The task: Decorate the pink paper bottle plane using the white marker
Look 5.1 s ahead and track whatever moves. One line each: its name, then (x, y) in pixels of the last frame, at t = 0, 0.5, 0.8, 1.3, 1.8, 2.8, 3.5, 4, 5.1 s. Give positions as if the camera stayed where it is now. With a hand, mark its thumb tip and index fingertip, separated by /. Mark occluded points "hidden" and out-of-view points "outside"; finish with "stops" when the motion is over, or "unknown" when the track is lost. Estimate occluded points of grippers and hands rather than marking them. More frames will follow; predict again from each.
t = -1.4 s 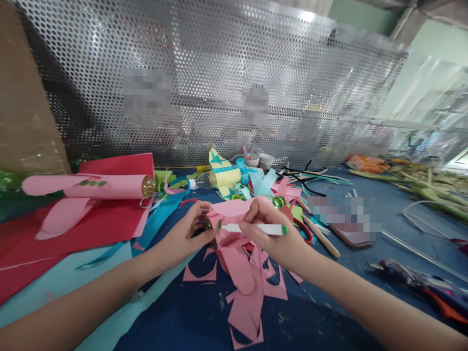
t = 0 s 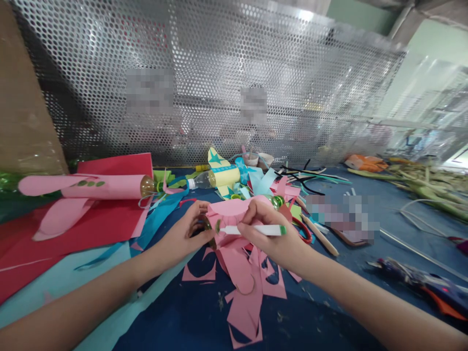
right hand: (240, 226)/(251, 231) (241, 226)/(252, 232) (242, 226)/(251, 231) (243, 227)/(253, 231) (242, 226)/(254, 231) (243, 226)/(253, 231) (245, 227)/(255, 231) (245, 225)/(255, 229) (247, 219)/(257, 224)

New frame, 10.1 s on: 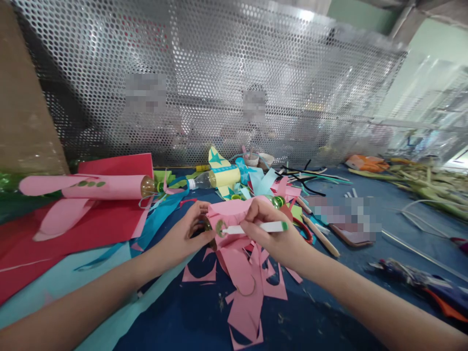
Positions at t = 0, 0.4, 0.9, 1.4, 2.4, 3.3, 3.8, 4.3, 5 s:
right hand: (243, 224)/(256, 231) (242, 222)/(255, 230) (245, 226)/(256, 231) (246, 223)/(257, 228) (247, 219)/(260, 225) (246, 217)/(260, 224) (247, 215)/(260, 223) (244, 216)/(259, 223) (241, 218)/(255, 225)

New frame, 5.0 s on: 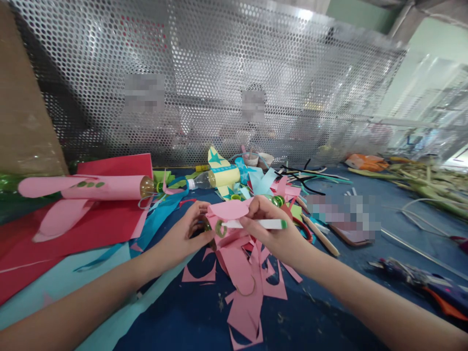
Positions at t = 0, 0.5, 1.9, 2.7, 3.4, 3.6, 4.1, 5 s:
white marker with green end: (254, 224) (253, 225) (256, 226) (257, 224) (256, 225) (257, 226) (255, 224) (266, 216)
right hand: (240, 218)/(254, 225) (238, 219)/(253, 225) (243, 222)/(254, 226) (244, 221)/(256, 226) (244, 219)/(255, 225) (243, 218)/(256, 226) (242, 218)/(255, 225) (252, 202)/(266, 218)

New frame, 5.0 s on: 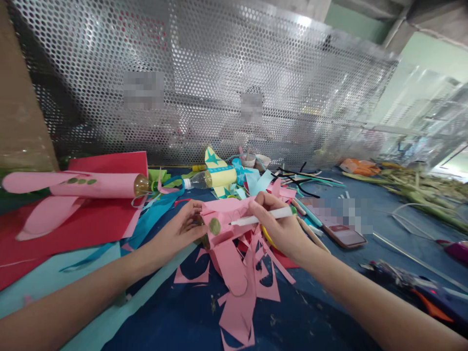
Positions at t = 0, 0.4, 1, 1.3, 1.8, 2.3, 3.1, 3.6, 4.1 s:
white marker with green end: (261, 217) (263, 206) (257, 204) stops
right hand: (247, 203)/(261, 219) (239, 194)/(255, 209) (239, 194)/(250, 206) stops

